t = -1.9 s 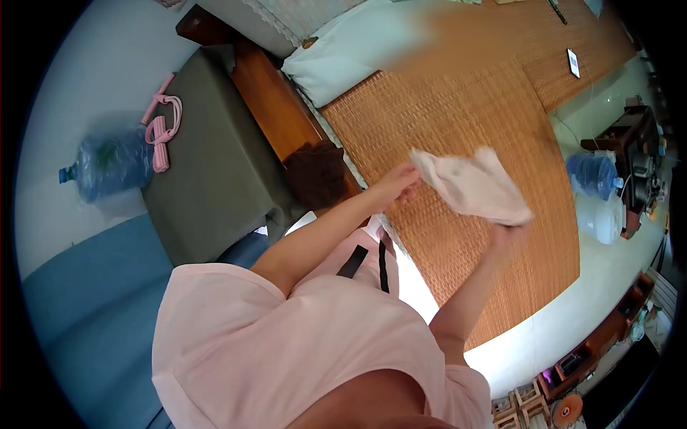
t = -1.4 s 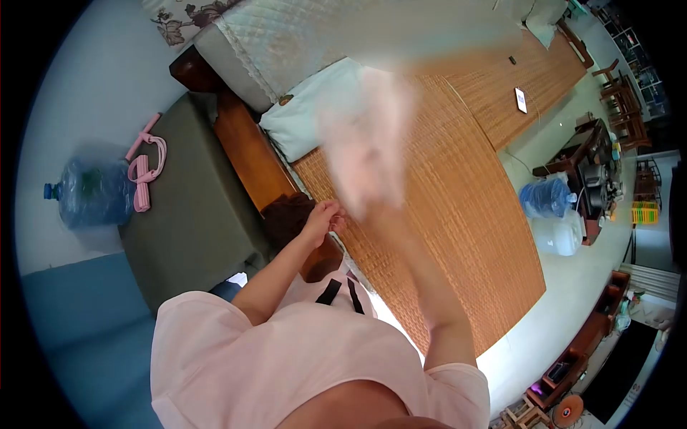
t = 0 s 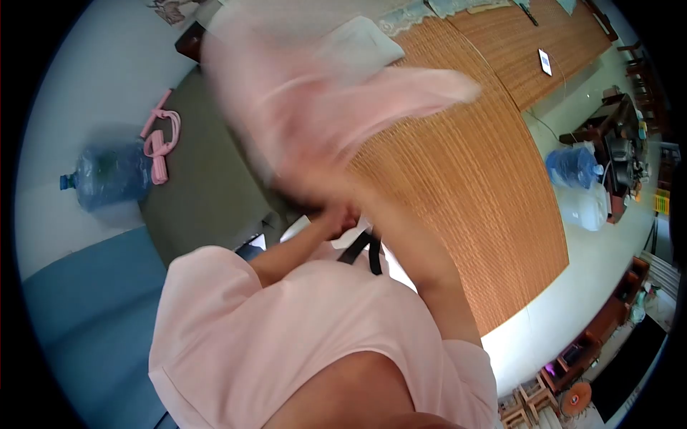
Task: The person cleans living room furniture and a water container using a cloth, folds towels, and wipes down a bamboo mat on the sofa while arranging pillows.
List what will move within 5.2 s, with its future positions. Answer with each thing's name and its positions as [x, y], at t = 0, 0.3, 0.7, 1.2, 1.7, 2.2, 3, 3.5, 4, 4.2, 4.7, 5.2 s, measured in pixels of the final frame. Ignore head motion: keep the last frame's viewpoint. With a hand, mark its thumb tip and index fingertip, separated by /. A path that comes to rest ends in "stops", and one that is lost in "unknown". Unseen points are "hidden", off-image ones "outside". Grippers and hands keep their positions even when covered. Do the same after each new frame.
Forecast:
pink towel: [317, 107] [434, 150] [597, 330] [259, 250] [398, 66] [392, 161] [394, 125] [413, 177] [413, 161] [398, 172] [421, 158] [403, 170]
left hand: [353, 199]/[354, 204] [369, 238]/[368, 239] [338, 202]/[338, 204] [350, 219]/[350, 220] [301, 179]/[302, 176] [328, 129]/[352, 134] [289, 121]/[322, 116] [328, 136]/[338, 140] [327, 156]/[321, 157] [324, 144]/[313, 143] [353, 164]/[348, 161] [324, 200]/[323, 196]
right hand: [303, 171]/[308, 150] [471, 157]/[470, 145] [631, 260]/[630, 261] [236, 246]/[235, 239] [416, 59]/[399, 54] [361, 188]/[376, 139] [424, 167]/[436, 129] [474, 182]/[484, 158] [450, 201]/[455, 174] [452, 198]/[451, 184] [467, 198]/[471, 196] [335, 181]/[329, 151]

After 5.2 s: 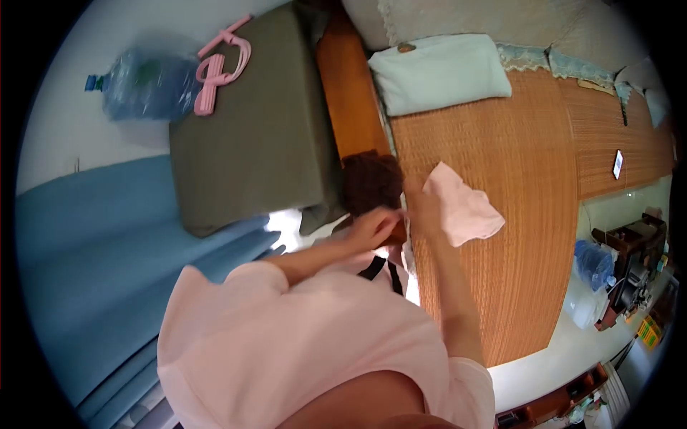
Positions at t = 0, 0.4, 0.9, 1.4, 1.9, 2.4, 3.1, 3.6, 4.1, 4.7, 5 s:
dark brown cloth: [371, 182] [384, 189] [553, 279] hidden hidden [530, 274] [546, 339] [448, 317] [455, 260] [379, 186] [375, 183]
left hand: [392, 226]/[393, 220] [338, 234]/[337, 231] [289, 214]/[290, 211] [275, 199]/[275, 197] [295, 174]/[296, 173] [288, 165]/[292, 167] [231, 116]/[238, 93] [284, 105]/[293, 95] [413, 228]/[416, 213] [370, 192]/[363, 162] [442, 195]/[457, 170]
right hand: [407, 206]/[417, 175] [387, 211]/[397, 193] [569, 300]/[562, 268] unknown

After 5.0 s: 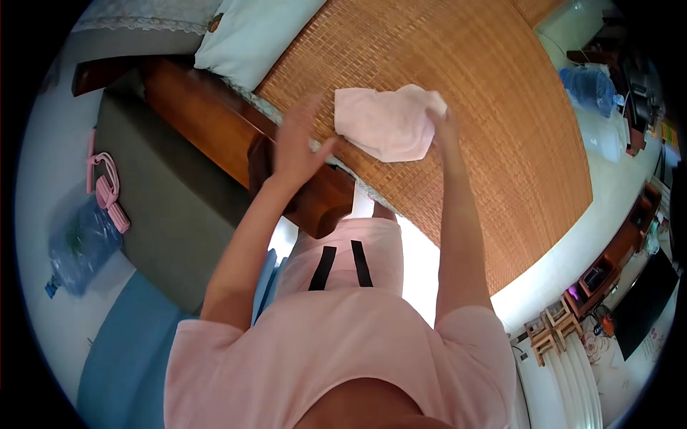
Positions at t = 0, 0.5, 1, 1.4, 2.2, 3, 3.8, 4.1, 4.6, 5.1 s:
pink towel: [389, 123] [440, 118] [420, 113] [412, 132] [412, 116] [312, 116] [186, 52] stops
dark brown cloth: [261, 166] [261, 166] [261, 166] [261, 166] [261, 166] [261, 166] [261, 166] [267, 172] [445, 203] [366, 92]
left hand: [331, 140]/[319, 100] [378, 85]/[381, 73] [363, 128]/[370, 125] [364, 101]/[370, 91] [393, 136]/[409, 105] [276, 119]/[288, 109] [164, 147]/[159, 144] [211, 144]/[191, 130] [276, 128]/[249, 112] [273, 127]/[259, 114]
right hand: [427, 110]/[434, 102] [510, 137]/[517, 128] [462, 170]/[467, 157] [454, 147]/[455, 141] [426, 122]/[407, 121] [327, 108]/[324, 105] [187, 88]/[204, 60] [272, 215]/[251, 196] [456, 193]/[453, 185] [367, 124]/[354, 106]

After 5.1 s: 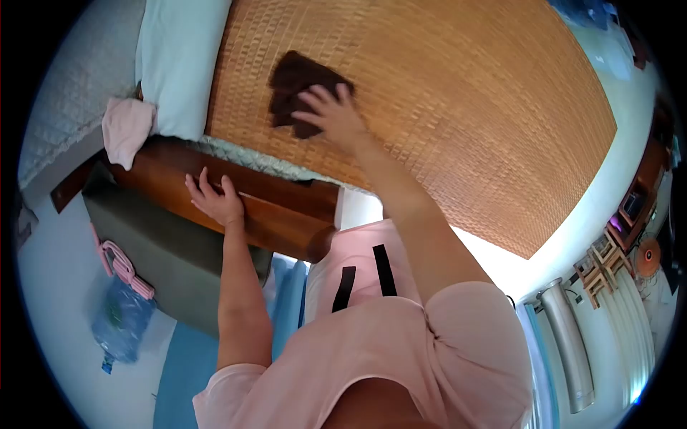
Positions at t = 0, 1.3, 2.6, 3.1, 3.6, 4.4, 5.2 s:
dark brown cloth: [304, 94] [528, 231] [544, 335] [577, 331] [619, 308] [651, 231] [621, 47]
left hand: [223, 175]/[205, 169] [373, 252]/[363, 239] [555, 337]/[556, 333] [589, 339]/[588, 336] [626, 325]/[624, 322] [651, 247]/[656, 236] [634, 172]/[628, 170]
right hand: [326, 124]/[302, 112] [514, 243]/[523, 235] [556, 345]/[555, 335] [579, 339]/[577, 335] [619, 319]/[621, 300] [658, 246]/[660, 228] unknown

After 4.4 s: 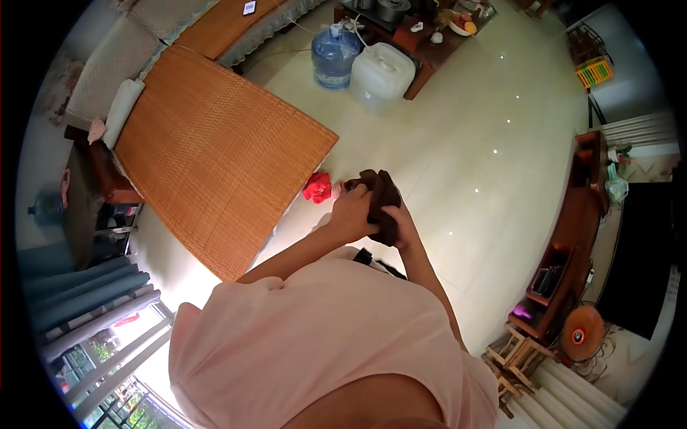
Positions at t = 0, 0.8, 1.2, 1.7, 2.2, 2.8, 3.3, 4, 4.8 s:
dark brown cloth: [378, 204] [362, 52] [373, 69] [413, 97] [389, 55] [385, 53] [373, 56] stops
round white container cap: hidden hidden hidden hidden [369, 65] [354, 80] [343, 89] stops
left hand: [378, 229]/[375, 198] [327, 150]/[319, 154] [360, 114]/[353, 114] [385, 63]/[389, 58] [370, 66]/[366, 65] [356, 76]/[353, 83] [344, 85]/[342, 92] stops
right hand: [385, 208]/[381, 178] [362, 62]/[359, 49] [375, 80]/[370, 75] [417, 96]/[412, 89] [385, 63]/[380, 51] [378, 57]/[376, 49] [361, 57]/[366, 50] [363, 60]/[369, 51] [359, 60]/[366, 59]

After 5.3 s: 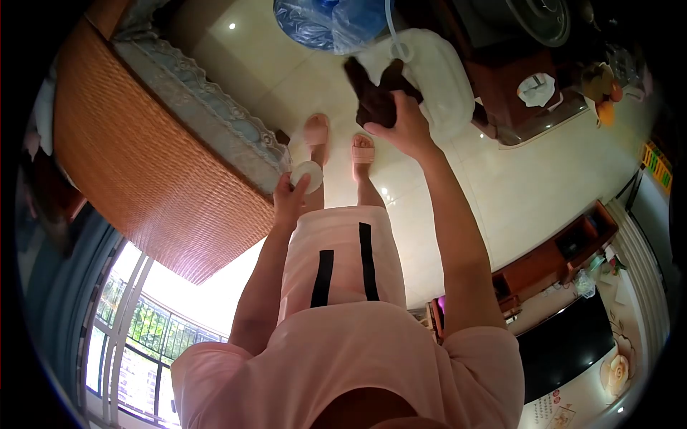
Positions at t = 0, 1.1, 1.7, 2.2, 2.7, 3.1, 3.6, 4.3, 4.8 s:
dark brown cloth: [380, 92] [382, 89] [428, 98] [425, 102] [428, 90] [440, 125] [422, 112] [432, 135] [430, 125]
round white container cap: [306, 177] [305, 175] [306, 176] [308, 174] [305, 175] [320, 175] [311, 176] [305, 184] [322, 180]
left hand: [307, 175]/[304, 177] [307, 173]/[303, 174] [307, 176]/[303, 176] [309, 174]/[305, 174] [307, 174]/[302, 178] [322, 174]/[317, 176] [312, 174]/[308, 176] [307, 183]/[303, 185] [324, 179]/[319, 181]
right hand: [371, 125]/[389, 96] [365, 102]/[381, 66] [421, 96]/[428, 75] [418, 86]/[425, 76] [430, 67]/[434, 44] [452, 125]/[464, 107] [378, 97]/[400, 72] [437, 127]/[444, 113] [422, 120]/[435, 97]

